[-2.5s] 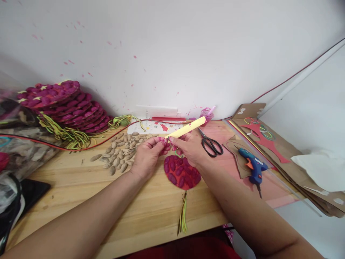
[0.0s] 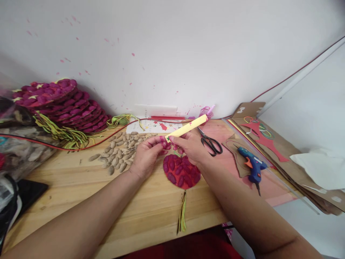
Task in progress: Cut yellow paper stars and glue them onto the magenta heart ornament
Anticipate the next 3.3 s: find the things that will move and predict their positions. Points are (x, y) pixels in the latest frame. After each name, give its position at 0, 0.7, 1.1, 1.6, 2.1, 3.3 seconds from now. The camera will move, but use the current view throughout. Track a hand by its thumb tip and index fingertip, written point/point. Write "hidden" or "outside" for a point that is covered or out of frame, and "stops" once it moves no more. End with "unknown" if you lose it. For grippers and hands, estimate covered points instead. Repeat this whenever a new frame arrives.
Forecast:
right hand: (169, 138)/(170, 139) (169, 139)/(170, 141) (169, 139)/(170, 140) (168, 139)/(169, 140) (170, 137)/(170, 136) (208, 147)/(213, 146)

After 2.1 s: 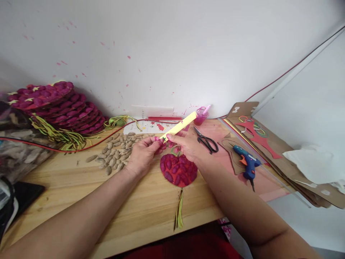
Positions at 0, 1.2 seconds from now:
right hand: (166, 136)/(166, 136) (205, 146)/(209, 145)

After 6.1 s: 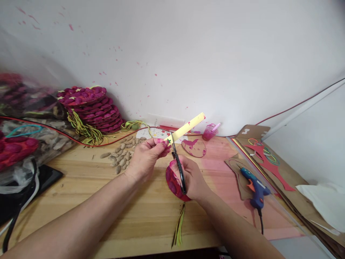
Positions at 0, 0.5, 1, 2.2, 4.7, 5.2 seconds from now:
long yellow paper strip: (186, 128) (187, 128) (189, 129) (192, 133) (192, 146) (204, 138)
black scissors: hidden hidden hidden (178, 159) hidden (199, 151)
left hand: (170, 141)/(166, 145) (171, 142)/(165, 145) (171, 142)/(165, 145) (172, 143)/(164, 145) (167, 147)/(160, 148) (195, 134)/(189, 132)

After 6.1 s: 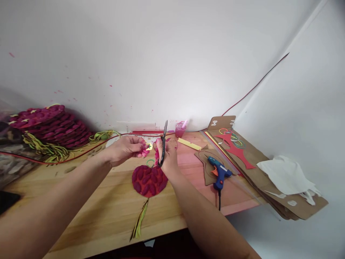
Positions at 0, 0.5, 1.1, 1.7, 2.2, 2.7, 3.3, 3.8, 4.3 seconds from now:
black scissors: (163, 142) (148, 149) (150, 150) (151, 150) (148, 153) stops
small yellow paper piece with green star: (150, 147) (134, 152) (137, 155) (139, 158) (137, 165) stops
left hand: (150, 147)/(147, 147) (133, 153)/(132, 155) (137, 157)/(134, 159) (136, 159)/(139, 156) (136, 164)/(136, 164) (135, 163)/(136, 165) stops
right hand: (158, 140)/(158, 153) (135, 157)/(141, 157) (138, 157)/(142, 156) (139, 158)/(145, 158) (136, 165)/(142, 163) stops

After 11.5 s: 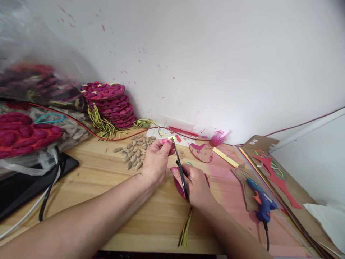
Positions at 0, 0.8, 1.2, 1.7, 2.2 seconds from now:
right hand: (172, 170)/(182, 181) (172, 170)/(181, 181) (171, 169)/(181, 182) (168, 168)/(177, 182) (164, 168)/(172, 181)

